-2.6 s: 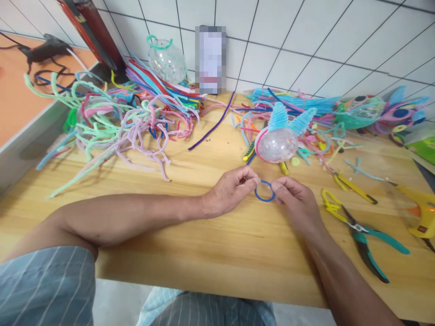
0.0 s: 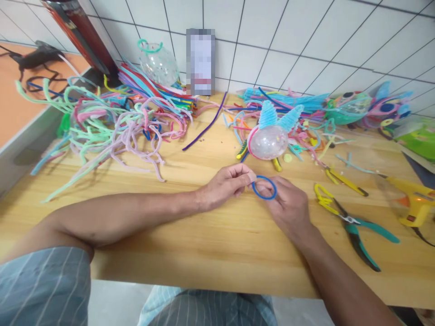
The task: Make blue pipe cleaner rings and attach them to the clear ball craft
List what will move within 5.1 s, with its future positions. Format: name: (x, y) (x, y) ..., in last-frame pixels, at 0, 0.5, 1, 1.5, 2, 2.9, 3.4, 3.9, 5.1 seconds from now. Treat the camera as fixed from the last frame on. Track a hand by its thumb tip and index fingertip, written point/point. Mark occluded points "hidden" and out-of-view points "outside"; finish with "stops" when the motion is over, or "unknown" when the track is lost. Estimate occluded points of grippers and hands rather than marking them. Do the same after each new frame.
blue pipe cleaner ring: (264, 187) (262, 185) (267, 187) (262, 185) (260, 182) (263, 165) (268, 168) (269, 173) (262, 144)
left hand: (261, 176)/(251, 181) (258, 175)/(249, 179) (255, 177)/(251, 183) (253, 176)/(248, 181) (252, 173)/(248, 180) (254, 158)/(247, 166) (257, 161)/(250, 173) (253, 168)/(248, 175) (251, 142)/(247, 148)
right hand: (258, 186)/(259, 195) (330, 165)/(317, 170) (276, 184)/(271, 182) (306, 177)/(307, 169) (255, 188)/(257, 169) (274, 175)/(278, 157) (274, 173)/(273, 159) (271, 174)/(270, 167) (270, 156)/(274, 141)

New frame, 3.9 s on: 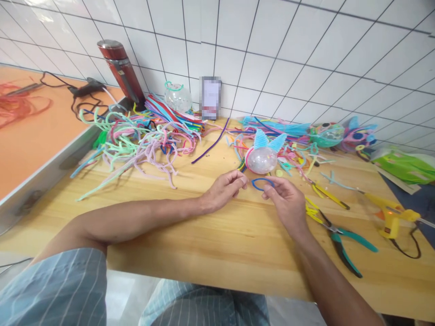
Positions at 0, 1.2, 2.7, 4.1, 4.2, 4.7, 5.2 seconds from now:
blue pipe cleaner ring: (262, 185) (258, 162) stops
left hand: (249, 179)/(245, 185) (248, 159)/(245, 164) (251, 157)/(247, 162) stops
right hand: (263, 185)/(263, 179) (263, 171)/(265, 159) stops

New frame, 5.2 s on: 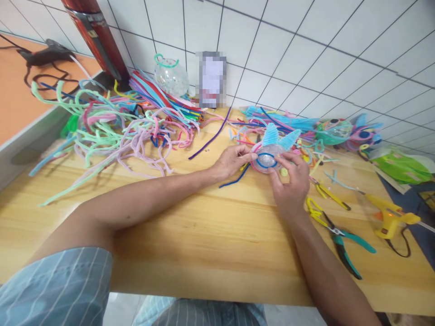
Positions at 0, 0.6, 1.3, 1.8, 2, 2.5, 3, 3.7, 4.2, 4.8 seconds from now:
blue pipe cleaner ring: (266, 160) (265, 160) (265, 159) (263, 159) (263, 159) (263, 159) (263, 161) (258, 198) stops
short blue pipe cleaner: (237, 180) (237, 180) (237, 180) (237, 180) (237, 180) (237, 180) (237, 180) (237, 180) (244, 189) (268, 214)
left hand: (259, 156)/(249, 160) (262, 156)/(249, 160) (261, 156)/(251, 161) (259, 155)/(249, 160) (259, 156)/(248, 160) (261, 157)/(248, 161) (260, 159)/(248, 162) (233, 182)/(227, 182) (227, 196)/(220, 198) (300, 240)/(270, 225)
right hand: (269, 168)/(274, 158) (270, 168)/(274, 158) (270, 168)/(273, 158) (272, 168)/(281, 157) (278, 170)/(295, 156) (275, 172)/(288, 160) (281, 173)/(293, 160) (307, 171)/(311, 162) (311, 197)/(302, 199) (292, 203)/(284, 203)

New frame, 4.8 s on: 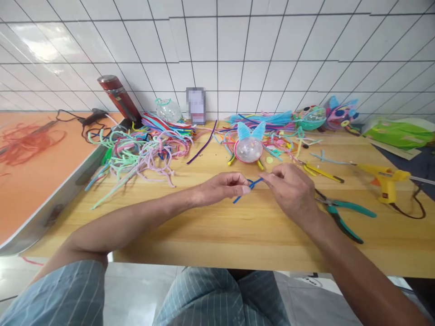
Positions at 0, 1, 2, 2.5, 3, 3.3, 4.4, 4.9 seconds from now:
short blue pipe cleaner: (247, 188) (245, 187) (236, 174) (237, 180) (247, 186) (248, 195) (238, 196) (239, 198)
left hand: (257, 191)/(245, 193) (241, 185)/(240, 197) (234, 171)/(236, 178) (236, 175)/(237, 182) (236, 171)/(233, 180) (241, 184)/(238, 191) (243, 188)/(238, 189) (238, 182)/(238, 188)
right hand: (263, 175)/(261, 179) (258, 171)/(256, 172) (243, 188)/(244, 182) (245, 185)/(246, 185) (254, 177)/(256, 179) (249, 179)/(252, 179) (244, 183)/(242, 186) (243, 182)/(242, 183)

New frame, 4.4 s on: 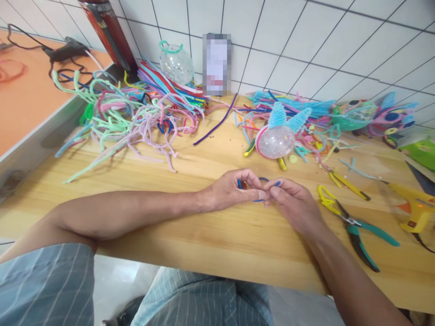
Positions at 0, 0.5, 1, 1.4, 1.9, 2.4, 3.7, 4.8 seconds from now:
short blue pipe cleaner: (256, 200) (257, 203) (255, 204) stops
left hand: (271, 196)/(258, 191) (262, 185)/(258, 191) (258, 188)/(254, 189) (257, 186)/(254, 188) (255, 185)/(252, 187) (251, 186)/(248, 187) (252, 186)/(248, 187) (258, 182)/(253, 191)
right hand: (269, 188)/(264, 189) (271, 188)/(265, 186) (265, 192)/(258, 186) (262, 193)/(256, 183) (262, 191)/(256, 182) (262, 193)/(255, 182) (262, 194)/(255, 184) (265, 192)/(259, 185)

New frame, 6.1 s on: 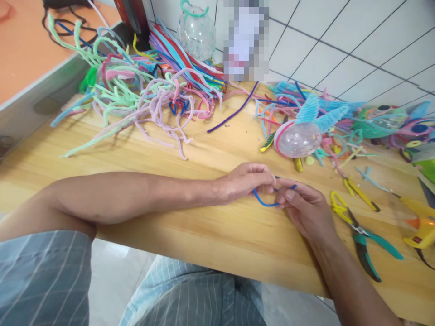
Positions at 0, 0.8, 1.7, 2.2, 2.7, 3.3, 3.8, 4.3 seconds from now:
short blue pipe cleaner: (271, 205) (266, 202) (268, 209) (267, 212) (266, 213) (276, 203) (287, 192) (290, 182)
left hand: (276, 181)/(272, 186) (273, 184)/(269, 186) (286, 187)/(278, 192) (277, 196)/(276, 200) (285, 191)/(279, 194) (269, 162)/(266, 171) (288, 172)/(275, 178) (286, 163)/(273, 174)
right hand: (284, 193)/(278, 182) (275, 194)/(274, 184) (288, 190)/(281, 195) (281, 195)/(278, 205) (284, 195)/(278, 203) (300, 182)/(287, 185) (314, 178)/(298, 178) (320, 181)/(300, 183)

